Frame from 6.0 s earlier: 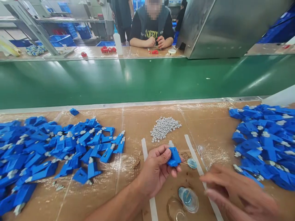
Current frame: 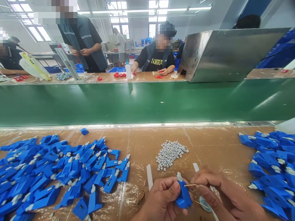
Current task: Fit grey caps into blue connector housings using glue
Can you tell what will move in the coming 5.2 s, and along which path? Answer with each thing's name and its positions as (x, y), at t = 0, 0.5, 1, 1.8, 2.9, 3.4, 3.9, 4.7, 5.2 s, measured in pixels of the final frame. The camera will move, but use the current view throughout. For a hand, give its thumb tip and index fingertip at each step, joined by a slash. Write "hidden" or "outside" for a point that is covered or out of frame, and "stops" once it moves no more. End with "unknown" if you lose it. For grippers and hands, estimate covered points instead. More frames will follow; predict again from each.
blue connector housing: (183, 193) (183, 194) (184, 195) (182, 199) (181, 193) (183, 194) (180, 194) (185, 209) hidden
small grey cap: hidden hidden hidden (187, 153) (194, 182) (190, 185) (186, 189) hidden hidden
left hand: (180, 182)/(189, 191) (180, 183)/(190, 190) (184, 183)/(190, 187) (180, 184)/(189, 190) (177, 183)/(189, 187) (181, 190)/(187, 185) (183, 189)/(189, 193) (188, 205)/(190, 209) unknown

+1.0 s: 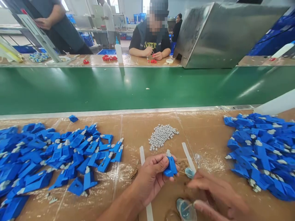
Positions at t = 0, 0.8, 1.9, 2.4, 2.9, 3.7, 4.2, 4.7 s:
blue connector housing: (170, 166) (168, 169) (167, 165) (169, 166) (167, 165) (170, 176) hidden hidden
blue connector housing: (231, 122) (231, 122) (231, 122) (231, 122) (231, 122) (231, 122) (231, 122) (224, 121)
small grey cap: hidden (175, 134) (179, 156) (176, 159) (172, 162) hidden hidden hidden
left hand: (171, 158)/(176, 160) (167, 158)/(175, 163) (165, 158)/(175, 161) (168, 163)/(174, 159) (170, 162)/(175, 165) (173, 173)/(174, 177) unknown

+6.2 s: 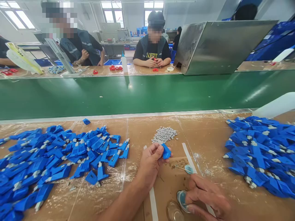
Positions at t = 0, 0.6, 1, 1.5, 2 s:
blue connector housing: (165, 152) (171, 156) (172, 158) (171, 158) (169, 154)
thin wooden glue stick: (183, 176) (181, 151) (177, 151) (177, 152) (187, 197)
left hand: (167, 145)/(166, 150) (170, 150)/(174, 156) (168, 152)/(175, 158) (168, 152)/(175, 158) (170, 149)/(173, 153)
right hand: (187, 200)/(188, 209) (186, 147)/(184, 152) (181, 148)/(178, 152) (183, 150)/(180, 155) (190, 189)/(187, 183)

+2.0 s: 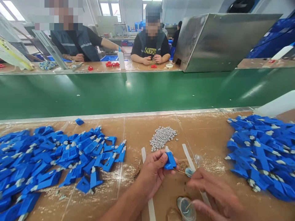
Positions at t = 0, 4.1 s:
blue connector housing: (170, 160) (175, 170)
left hand: (171, 154)/(173, 158) (174, 163)/(175, 165)
right hand: (192, 198)/(188, 190) (179, 163)/(179, 164)

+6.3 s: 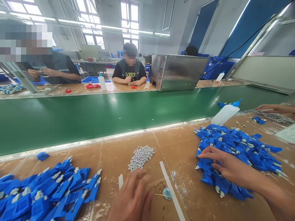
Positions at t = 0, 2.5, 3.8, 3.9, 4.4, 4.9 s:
blue connector housing: hidden (136, 189) (140, 193) (144, 191) (146, 194) (145, 195)
thin wooden glue stick: hidden hidden hidden (152, 186) (147, 184) (145, 187)
left hand: (146, 190)/(151, 178) (136, 182)/(139, 184) (138, 184)/(147, 181) (138, 183)/(148, 182) (141, 187)/(152, 189) (141, 186)/(151, 193)

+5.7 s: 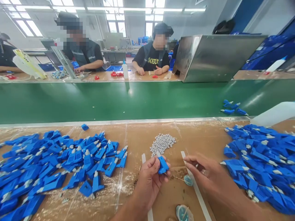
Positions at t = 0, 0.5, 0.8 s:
right hand: (187, 163)/(183, 164) (170, 146)/(168, 151) (170, 146)/(169, 152)

